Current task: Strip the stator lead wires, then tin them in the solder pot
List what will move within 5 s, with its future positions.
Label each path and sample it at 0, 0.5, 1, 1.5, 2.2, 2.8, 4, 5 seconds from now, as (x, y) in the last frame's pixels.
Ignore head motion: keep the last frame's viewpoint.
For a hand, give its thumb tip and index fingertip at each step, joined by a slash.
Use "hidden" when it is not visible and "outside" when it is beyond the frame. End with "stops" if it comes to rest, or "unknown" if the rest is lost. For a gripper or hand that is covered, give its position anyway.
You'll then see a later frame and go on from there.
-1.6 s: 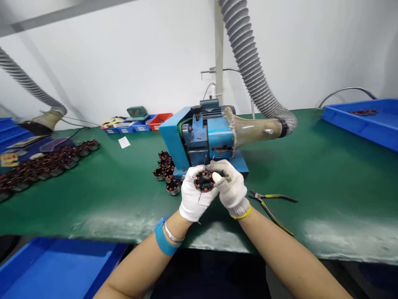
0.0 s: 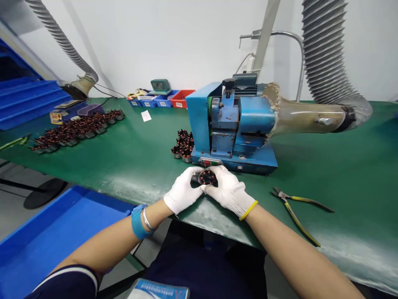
black stator with copper windings: (206, 179) (247, 150) (251, 144) (250, 145) (247, 144) (246, 145) (237, 157) (242, 147)
left hand: (203, 184)/(201, 170) (247, 158)/(241, 139) (251, 149)/(243, 141) (248, 149)/(239, 140) (244, 147)/(237, 140) (245, 146)/(238, 139) (247, 163)/(235, 140) (245, 152)/(242, 138)
right hand: (204, 185)/(206, 170) (239, 150)/(250, 142) (243, 139)/(251, 139) (241, 142)/(253, 139) (241, 141)/(251, 138) (242, 140)/(252, 138) (262, 136)/(253, 147) (241, 143)/(242, 136)

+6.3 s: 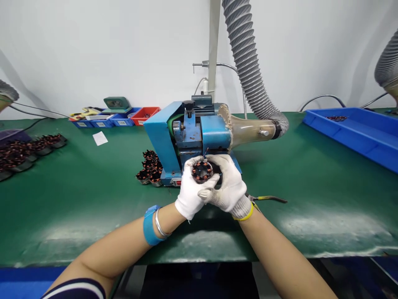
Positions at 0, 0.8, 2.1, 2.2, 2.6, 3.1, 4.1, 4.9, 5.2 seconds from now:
black stator with copper windings: (202, 172) (203, 164) (200, 169) (197, 166) (211, 172) (211, 169) (212, 166) (216, 176) (174, 228)
left hand: (215, 173)/(201, 161) (208, 179)/(203, 150) (202, 177)/(203, 154) (202, 174)/(198, 152) (218, 177)/(207, 159) (222, 175)/(212, 159) (224, 171)/(211, 155) (227, 180)/(212, 161) (191, 226)/(182, 203)
right hand: (196, 192)/(205, 158) (210, 176)/(210, 157) (228, 166)/(227, 166) (239, 158)/(237, 160) (224, 154)/(222, 158) (215, 166)/(209, 161) (221, 163)/(214, 156) (224, 167)/(216, 163) (219, 178)/(209, 172)

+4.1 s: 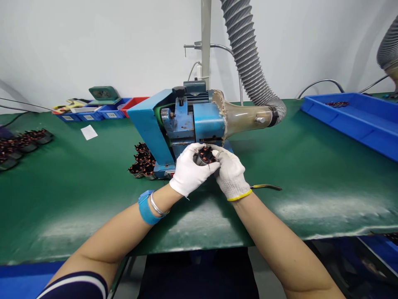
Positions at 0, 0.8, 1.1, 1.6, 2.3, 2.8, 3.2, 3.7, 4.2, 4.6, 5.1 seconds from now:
black stator with copper windings: (205, 156) (206, 166) (171, 212) (5, 169) stops
black stator with copper windings: (136, 170) (136, 170) (136, 170) (136, 170) (147, 184) (200, 156) (212, 150) (212, 149) (213, 149) (202, 162) (194, 157)
left hand: (218, 162)/(205, 146) (221, 170)/(205, 151) (185, 217)/(176, 195) (122, 188)/(101, 178) (166, 182)/(148, 164) (208, 164)/(202, 149) (215, 156)/(206, 151) (217, 157)/(204, 154) (216, 160)/(205, 156) (215, 168)/(201, 148) (209, 163)/(193, 141)
right hand: (215, 153)/(207, 146) (218, 157)/(209, 153) (213, 168)/(203, 163) (202, 178)/(191, 176) (169, 202)/(173, 171) (195, 159)/(205, 147) (206, 146)/(211, 145) (204, 147)/(212, 146) (203, 148)/(212, 147) (195, 173)/(206, 146) (203, 161)/(199, 144)

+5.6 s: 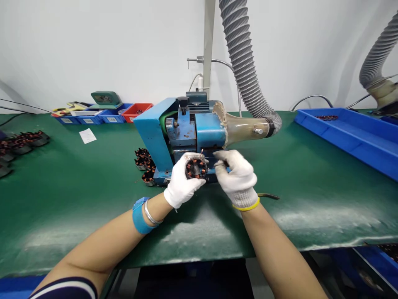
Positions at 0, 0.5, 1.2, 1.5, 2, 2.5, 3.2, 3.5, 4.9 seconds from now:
black stator with copper windings: (196, 169) (195, 166) (200, 167) (207, 173) (204, 165) (204, 158) (203, 159) (204, 161) (201, 165)
left hand: (207, 177)/(201, 157) (207, 174)/(201, 155) (209, 171)/(199, 152) (218, 176)/(205, 162) (210, 168)/(201, 158) (209, 162)/(202, 156) (204, 163)/(199, 153) (205, 164)/(200, 153) (212, 178)/(209, 153)
right hand: (218, 164)/(211, 155) (209, 173)/(203, 154) (217, 159)/(214, 161) (230, 148)/(224, 152) (201, 162)/(202, 154) (204, 156)/(203, 152) (199, 159)/(201, 151) (199, 161)/(201, 151) (221, 168)/(227, 139)

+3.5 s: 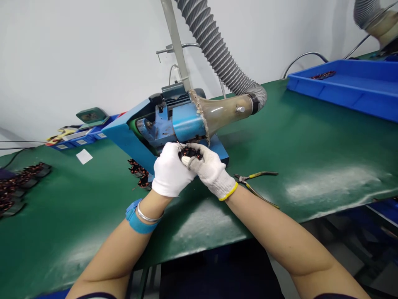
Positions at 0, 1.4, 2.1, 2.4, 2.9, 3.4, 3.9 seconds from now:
black stator with copper windings: (190, 154) (185, 160) (182, 164) (177, 166) (180, 161) (190, 163) (191, 154)
left hand: (192, 157)/(184, 148) (197, 170)/(192, 146) (189, 173)/(184, 152) (183, 174)/(184, 153) (190, 166)/(178, 150) (204, 166)/(193, 150) (205, 157)/(192, 147)
right hand: (181, 156)/(184, 145) (202, 158)/(201, 126) (194, 174)/(186, 150) (200, 158)/(198, 164) (205, 140)/(209, 147) (195, 157)/(190, 153) (201, 149)/(193, 146)

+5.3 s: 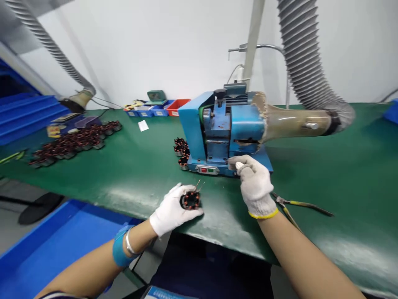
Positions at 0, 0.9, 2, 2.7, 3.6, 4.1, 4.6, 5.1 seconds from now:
black stator with copper windings: (183, 163) (183, 163) (183, 163) (174, 179) (230, 166) (240, 151) (240, 151) (232, 166)
left hand: (200, 206)/(193, 187) (127, 162)/(117, 169) (157, 166)/(150, 160) (185, 184)/(176, 166) (232, 179)/(227, 155) (248, 162)/(236, 146) (247, 160)/(236, 146) (241, 176)/(232, 153)
right hand: (237, 166)/(228, 163) (217, 177)/(215, 175) (221, 185)/(223, 181) (206, 192)/(206, 187) (223, 173)/(230, 156) (234, 150)/(241, 145) (235, 149)/(239, 146) (224, 176)/(232, 154)

